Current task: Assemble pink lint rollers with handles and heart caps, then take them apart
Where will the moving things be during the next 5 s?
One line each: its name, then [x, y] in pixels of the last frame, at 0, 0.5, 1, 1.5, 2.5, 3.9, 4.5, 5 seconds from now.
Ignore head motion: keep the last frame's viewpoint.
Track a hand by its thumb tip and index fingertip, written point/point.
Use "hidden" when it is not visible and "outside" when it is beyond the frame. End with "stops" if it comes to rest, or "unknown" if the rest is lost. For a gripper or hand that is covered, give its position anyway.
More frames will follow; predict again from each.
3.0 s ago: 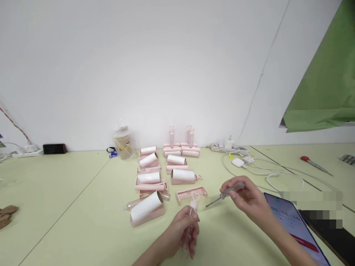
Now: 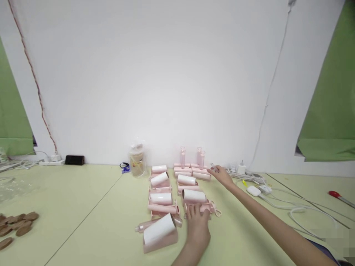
clear-handled screwdriver: [214, 168] [219, 179] [227, 195] [239, 220] [318, 233] outside outside outside
pink roller frame: [199, 209] [195, 205] [193, 203] stops
white lint roll: [201, 176] [200, 176] [204, 175] [232, 256] [231, 223] outside outside outside
clear roller cover: hidden hidden hidden [236, 263] [220, 241] [215, 229] stops
pink roller frame: [201, 171] [200, 171] [202, 169] [228, 244] [248, 224] outside outside outside
clear roller handle with heart cap: [202, 159] [200, 157] [205, 156] [238, 210] [303, 221] outside outside outside
white lint roll: hidden hidden hidden [216, 231] [215, 212] stops
pink roller frame with clear handle: [199, 166] [197, 166] [200, 164] [212, 222] [208, 204] stops
left hand: [203, 228]/[209, 215] [199, 219]/[201, 208] [203, 219]/[197, 202] outside/[198, 222] [211, 254]/[201, 222] outside/[225, 264] outside [241, 243]/[232, 236]
right hand: [210, 169]/[211, 168] [199, 160]/[201, 159] [202, 159]/[203, 159] [221, 214]/[222, 213] [287, 213]/[272, 208] outside unknown

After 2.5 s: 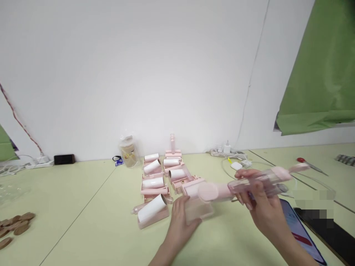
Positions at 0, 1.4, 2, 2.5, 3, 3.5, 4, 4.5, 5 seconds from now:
clear-handled screwdriver: [272, 191] [242, 238] [241, 238] [241, 238] [244, 239] [240, 212] [209, 198] [212, 198] [233, 175]
white lint roll: [207, 194] [197, 234] [199, 237] [213, 227] [206, 227] [187, 194] [186, 201] [189, 205] [193, 189]
pink roller frame: [220, 192] [207, 236] [210, 232] [228, 227] [229, 229] [222, 213] [219, 217] stops
clear roller handle with heart cap: [258, 183] [222, 249] [244, 237] [262, 227] [269, 232] [258, 228] [245, 223] stops
left hand: [196, 220]/[188, 197] [211, 249]/[206, 226] [216, 241]/[207, 232] [218, 208]/[213, 204] [206, 207]/[207, 210] [194, 194]/[189, 188] [191, 207]/[191, 195] [192, 210]/[192, 198] [198, 193]/[197, 182]
right hand: [251, 179]/[241, 177] [225, 230]/[230, 249] unknown

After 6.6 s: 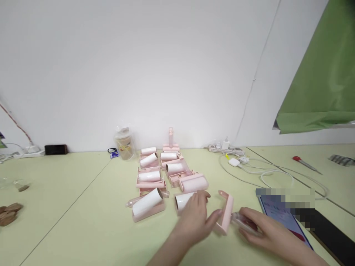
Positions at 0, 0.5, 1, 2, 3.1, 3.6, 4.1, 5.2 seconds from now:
clear-handled screwdriver: [244, 221] [235, 218] [226, 215] [259, 216] hidden [177, 199] hidden [256, 199]
pink roller frame: [226, 212] [204, 228] [175, 248] [174, 228] [174, 228] [179, 233] [179, 218] [185, 199]
clear roller handle with heart cap: [248, 227] hidden hidden [190, 242] hidden [188, 248] [187, 231] [195, 212]
white lint roll: [194, 185] [194, 185] [194, 185] [194, 185] [194, 185] [194, 185] [195, 185] [239, 223]
clear roller cover: [195, 188] [195, 188] [195, 188] [195, 188] [195, 188] [195, 188] [196, 188] [236, 228]
pink roller frame with clear handle: [192, 177] [192, 177] [192, 177] [192, 177] [192, 177] [192, 177] [193, 177] [239, 209]

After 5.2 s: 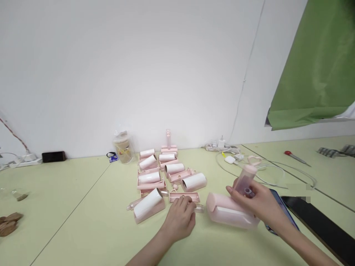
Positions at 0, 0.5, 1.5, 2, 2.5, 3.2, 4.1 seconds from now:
clear-handled screwdriver: [248, 192] [258, 204] hidden hidden hidden [222, 195] [217, 205]
white lint roll: [233, 215] [227, 220] [197, 237] [204, 252] [201, 218] [196, 198] [198, 207]
clear roller cover: [232, 221] [204, 238] [201, 225] stops
pink roller frame with clear handle: [234, 202] [229, 207] [210, 235] [216, 241] [221, 218] [230, 175] [230, 175]
left hand: [191, 212]/[195, 209] [199, 257]/[194, 226] [216, 252]/[208, 228] outside/[216, 247] [216, 216]/[206, 214] [205, 201]/[199, 195] [202, 214]/[201, 201]
right hand: [228, 187]/[235, 192] [228, 194]/[234, 198] unknown

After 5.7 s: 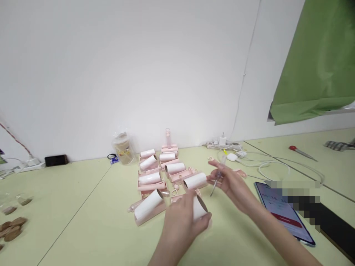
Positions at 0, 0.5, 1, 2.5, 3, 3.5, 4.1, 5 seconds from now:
clear-handled screwdriver: [216, 182] [225, 178] [234, 175] hidden hidden hidden [194, 165] [183, 143]
white lint roll: [197, 208] [189, 216] [181, 206] [184, 211] stops
pink roller frame with clear handle: [233, 174] [224, 174] [231, 193] hidden hidden [172, 217] [176, 191] [183, 191]
left hand: [205, 215]/[197, 198] [214, 236]/[198, 204] [214, 237]/[207, 208] unknown
right hand: [217, 166]/[207, 166] [219, 166]/[223, 168] [223, 177]/[222, 176] unknown

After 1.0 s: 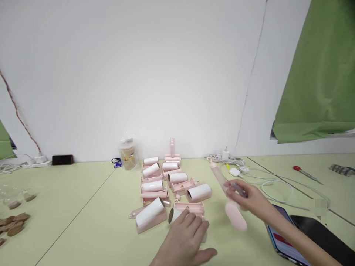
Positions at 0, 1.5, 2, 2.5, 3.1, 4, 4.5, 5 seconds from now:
clear-handled screwdriver: [237, 189] hidden hidden hidden [198, 176] [187, 154] [193, 145] [198, 136]
white lint roll: [183, 217] [186, 222] [186, 222] [186, 222] [186, 222] [186, 222] [184, 215] [183, 209]
clear roller cover: [194, 226] [194, 226] [194, 226] [194, 226] [194, 226] hidden hidden [192, 213]
pink roller frame with clear handle: [234, 208] hidden hidden [175, 226] [178, 200] [185, 201] stops
pair of pink lint rollers: [172, 156] [172, 156] [172, 156] [172, 156] [172, 156] [172, 156] [170, 157] [193, 149]

